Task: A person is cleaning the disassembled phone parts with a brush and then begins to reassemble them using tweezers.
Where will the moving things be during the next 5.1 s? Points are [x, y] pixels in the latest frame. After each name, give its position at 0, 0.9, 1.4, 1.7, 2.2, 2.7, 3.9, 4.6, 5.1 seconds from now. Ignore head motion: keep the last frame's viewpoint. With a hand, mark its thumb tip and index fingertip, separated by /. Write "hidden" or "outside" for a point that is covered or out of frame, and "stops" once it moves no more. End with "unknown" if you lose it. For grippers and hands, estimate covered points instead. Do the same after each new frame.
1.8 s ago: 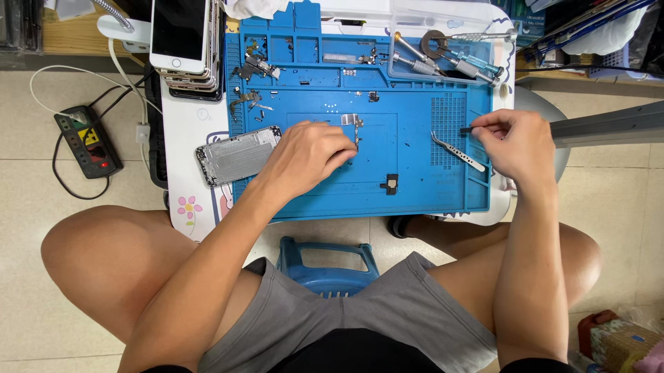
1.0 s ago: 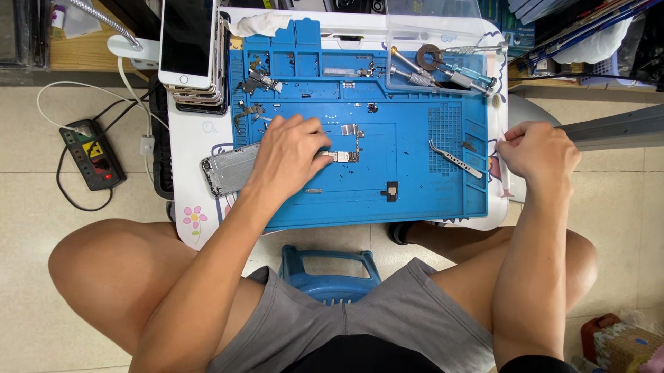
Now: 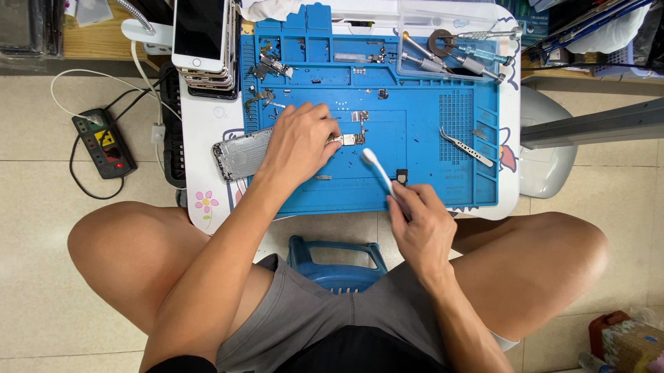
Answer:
white toothbrush: [388, 184] [358, 184] [364, 180] [348, 180] [322, 195] [321, 187] [332, 153] [330, 196] [312, 209]
silver phone back housing: [251, 154] [251, 154] [261, 150] [252, 137] [246, 132] [246, 133] [244, 124] [254, 131] [257, 132]
left hand: [337, 144]/[334, 140] [323, 144]/[325, 136] [283, 173]/[284, 128] [273, 146]/[283, 126] [265, 152]/[271, 144] [257, 145]/[265, 145] [257, 134]/[263, 128] [265, 139]/[274, 135] [267, 140]/[276, 138]
right hand: [391, 197]/[392, 189] [364, 197]/[363, 186] [373, 201]/[369, 183] [355, 204]/[352, 186] [329, 215]/[325, 197] [330, 209]/[325, 193] [347, 163]/[338, 158] [342, 199]/[333, 199] [326, 213]/[315, 214]

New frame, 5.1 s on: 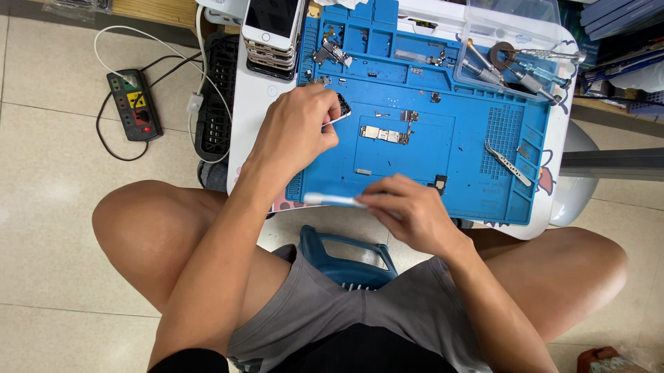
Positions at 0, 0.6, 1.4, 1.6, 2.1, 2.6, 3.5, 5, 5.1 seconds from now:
white toothbrush: [355, 202] [356, 194] [389, 181] [389, 184] [371, 205] [377, 187] [391, 184] [554, 140] [553, 141]
silver phone back housing: [309, 117] [308, 121] [308, 123] [307, 123] [308, 123] [308, 123] [308, 124] [313, 134] [313, 134]
phone logic board: [385, 135] [385, 135] [385, 135] [385, 135] [385, 135] [385, 135] [385, 135] [400, 137] [400, 138]
left hand: [321, 126]/[331, 126] [322, 131]/[332, 130] [325, 132]/[335, 133] [325, 132]/[336, 133] [324, 132]/[334, 133] [325, 133]/[335, 133] [326, 134]/[334, 135] [399, 145]/[401, 134] [400, 145]/[400, 135]
right hand: [369, 208]/[359, 207] [370, 199]/[358, 200] [400, 192]/[393, 189] [403, 194]/[395, 194] [386, 210]/[376, 210] [389, 195]/[381, 193] [406, 192]/[397, 193] [561, 156]/[551, 144] [559, 157]/[549, 145]

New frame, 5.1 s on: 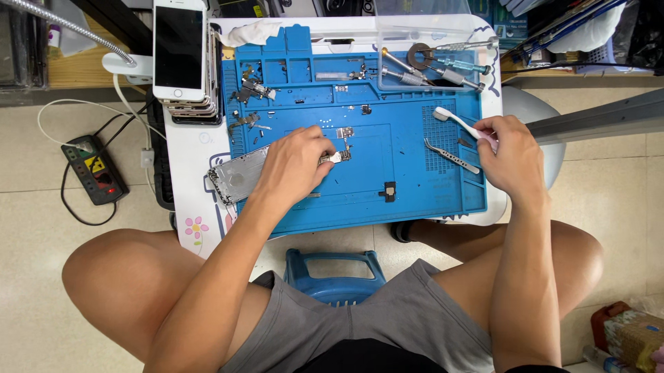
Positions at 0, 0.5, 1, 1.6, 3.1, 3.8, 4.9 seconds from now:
white toothbrush: [472, 131] [467, 123] [454, 131] stops
small black flat piece: [466, 143] [466, 143] [466, 143] [454, 145] [348, 159] [338, 163] [337, 164]
left hand: [333, 164]/[331, 155] [326, 165]/[325, 157] [328, 170]/[326, 162] [329, 171]/[328, 161] [325, 172]/[323, 165] stops
right hand: [486, 142]/[476, 132] [480, 133]/[471, 122] [465, 138]/[467, 141] [457, 147]/[464, 143] [362, 164]/[355, 160] [347, 165]/[341, 163] [345, 165]/[341, 164]

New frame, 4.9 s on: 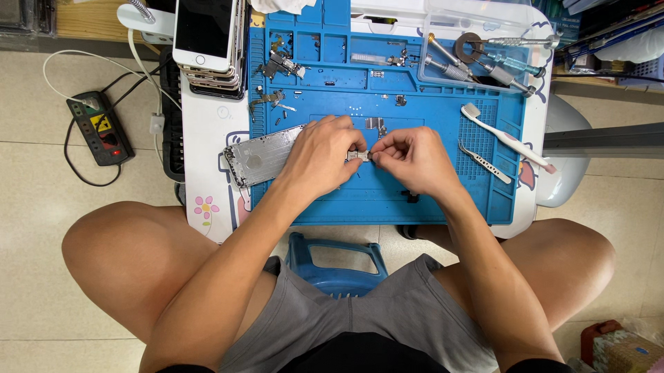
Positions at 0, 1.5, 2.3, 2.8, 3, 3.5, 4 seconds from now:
small black flat piece: [370, 155] [372, 156] [370, 155] [368, 156] [368, 156] [371, 154] [394, 159]
right hand: [380, 158]/[376, 157] [380, 159]/[374, 156] [379, 159]/[373, 158] [377, 159]/[373, 157] [376, 160]/[373, 156] [377, 155]/[374, 148] [404, 161]/[403, 157]

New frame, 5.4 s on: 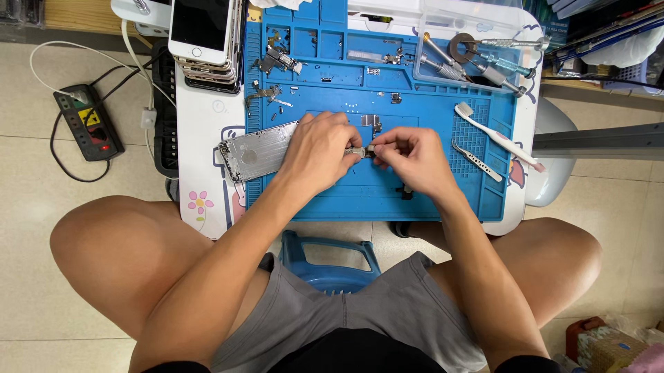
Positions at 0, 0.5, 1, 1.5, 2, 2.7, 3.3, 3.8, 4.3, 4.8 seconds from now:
small black flat piece: [370, 152] [368, 154] [367, 154] [367, 153] [367, 153] [365, 152] [366, 150] [369, 149] [383, 129] [377, 135]
right hand: [381, 152]/[372, 149] [377, 153]/[371, 150] [376, 153]/[371, 148] [376, 153]/[370, 149] [376, 152]/[372, 150] [372, 152]/[369, 148] [374, 152]/[370, 148] [380, 150]/[373, 145] [392, 129]/[404, 97] [379, 142]/[381, 113]

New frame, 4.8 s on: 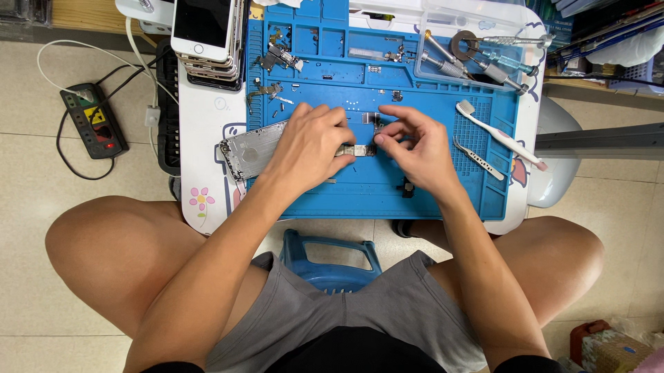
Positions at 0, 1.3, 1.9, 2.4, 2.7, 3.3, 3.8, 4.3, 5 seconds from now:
small black flat piece: [377, 133] [367, 140] stops
right hand: [379, 140]/[381, 110] [371, 138]/[371, 128] [371, 140]/[370, 130] [369, 138]/[369, 129] [369, 140]/[368, 131] stops

